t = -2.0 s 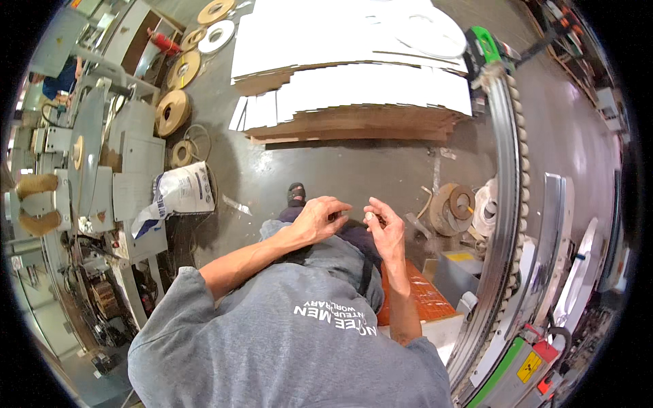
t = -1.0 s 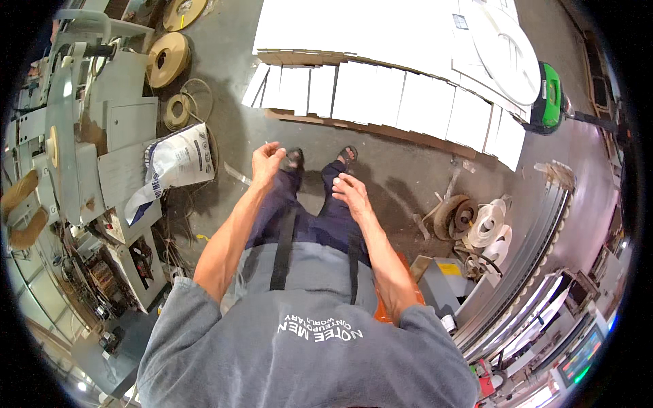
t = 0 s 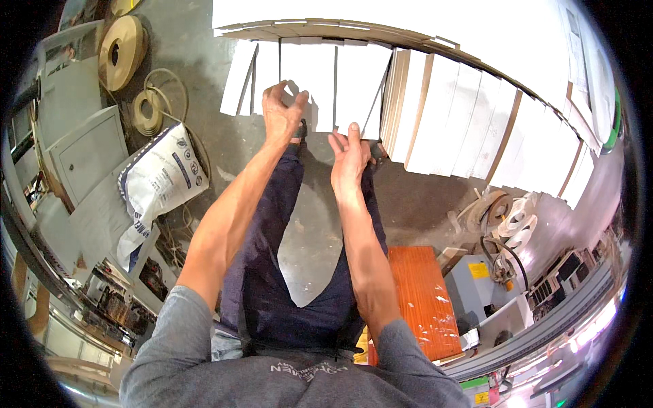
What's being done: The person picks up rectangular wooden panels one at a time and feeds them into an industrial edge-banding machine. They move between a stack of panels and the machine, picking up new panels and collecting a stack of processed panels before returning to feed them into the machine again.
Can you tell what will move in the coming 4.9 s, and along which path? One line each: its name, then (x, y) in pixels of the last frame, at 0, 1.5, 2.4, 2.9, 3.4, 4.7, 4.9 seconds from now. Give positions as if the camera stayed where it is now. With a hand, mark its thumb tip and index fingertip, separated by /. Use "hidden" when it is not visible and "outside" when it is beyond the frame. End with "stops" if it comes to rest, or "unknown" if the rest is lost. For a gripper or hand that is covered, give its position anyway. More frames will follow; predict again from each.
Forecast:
stack of narrow white panels: (332, 88) (420, 107) (406, 105) (402, 112) (405, 115) (408, 123) (405, 124)
left hand: (303, 95)/(281, 84) (421, 124)/(360, 93) (401, 117)/(338, 87) (402, 119)/(342, 88) (400, 119)/(343, 86) (393, 121)/(339, 87) (394, 123)/(341, 87)
right hand: (359, 126)/(358, 126) (449, 170)/(431, 141) (440, 163)/(423, 144) (434, 170)/(412, 150) (439, 160)/(426, 143) (436, 174)/(418, 150) (433, 174)/(420, 146)

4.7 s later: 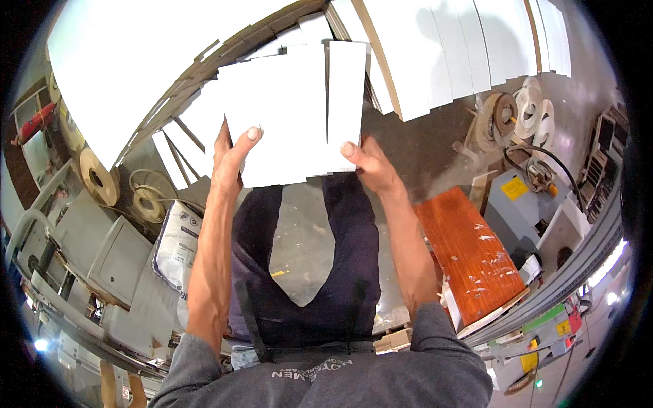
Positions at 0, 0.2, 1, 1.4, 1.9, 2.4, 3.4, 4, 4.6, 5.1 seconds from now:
stack of narrow white panels: (296, 114) (295, 116) (288, 120) (291, 126) (287, 127) (278, 131) (266, 134) (274, 129) (265, 136) (233, 202)
left hand: (259, 134)/(230, 123) (261, 136)/(231, 122) (259, 145)/(237, 130) (265, 147)/(241, 128) (255, 147)/(231, 125) (241, 152)/(219, 128) (234, 162)/(217, 134) (247, 161)/(221, 123) (230, 172)/(217, 134) (182, 254)/(187, 219)
right hand: (337, 151)/(334, 125) (341, 150)/(338, 119) (337, 156)/(320, 125) (339, 157)/(328, 125) (327, 159)/(313, 125) (320, 168)/(304, 126) (305, 174)/(294, 124) (318, 159)/(300, 121) (306, 174)/(296, 115) (299, 264)/(286, 171)

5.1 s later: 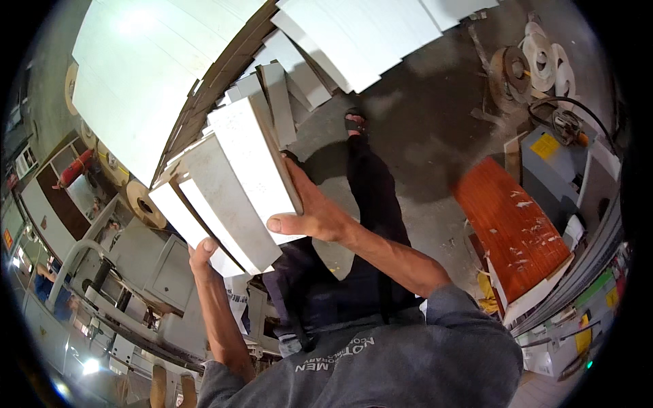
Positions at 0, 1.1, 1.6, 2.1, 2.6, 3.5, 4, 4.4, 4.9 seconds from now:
stack of narrow white panels: (230, 189) (462, 341) (534, 299) (542, 290) (541, 288) (547, 307) stops
narrow white wooden panel: hidden hidden hidden hidden (544, 304) (548, 324) (594, 292) hidden hidden
left hand: (205, 239)/(213, 215) (445, 376)/(436, 340) (535, 326)/(536, 289) (548, 314)/(548, 282) (544, 307)/(546, 283) (545, 328)/(557, 313) (584, 305)/(600, 293) unknown
right hand: (274, 227)/(274, 161) (477, 370)/(482, 326) (527, 318)/(526, 302) (537, 305)/(531, 291) (535, 305)/(532, 296) (539, 329)/(541, 322) (575, 306)/(581, 291) unknown

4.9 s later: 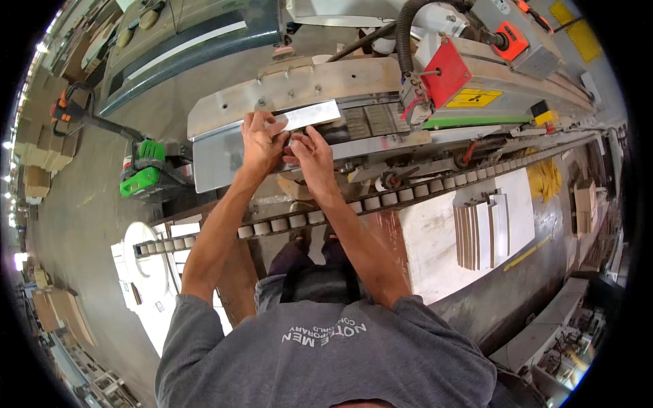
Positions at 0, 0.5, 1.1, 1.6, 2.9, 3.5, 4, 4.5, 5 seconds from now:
narrow white wooden panel: (307, 116) (299, 119) (359, 106) (374, 99) hidden hidden hidden hidden hidden
narrow white wooden panel: hidden hidden hidden hidden (328, 143) (306, 115) (320, 112) (369, 107) hidden
left hand: (283, 134)/(284, 122) (265, 138)/(263, 128) (325, 122)/(324, 116) (370, 109)/(362, 102) (303, 175)/(303, 147) (269, 140)/(268, 125) (285, 132)/(283, 121) (344, 119)/(343, 112) (371, 114)/(371, 102)
right hand: (295, 141)/(300, 128) (291, 137)/(292, 133) (351, 122)/(352, 126) (384, 189)/(392, 164) (340, 160)/(335, 152) (300, 133)/(309, 126) (312, 128)/(315, 132) (367, 117)/(368, 119) (479, 216)/(485, 206)

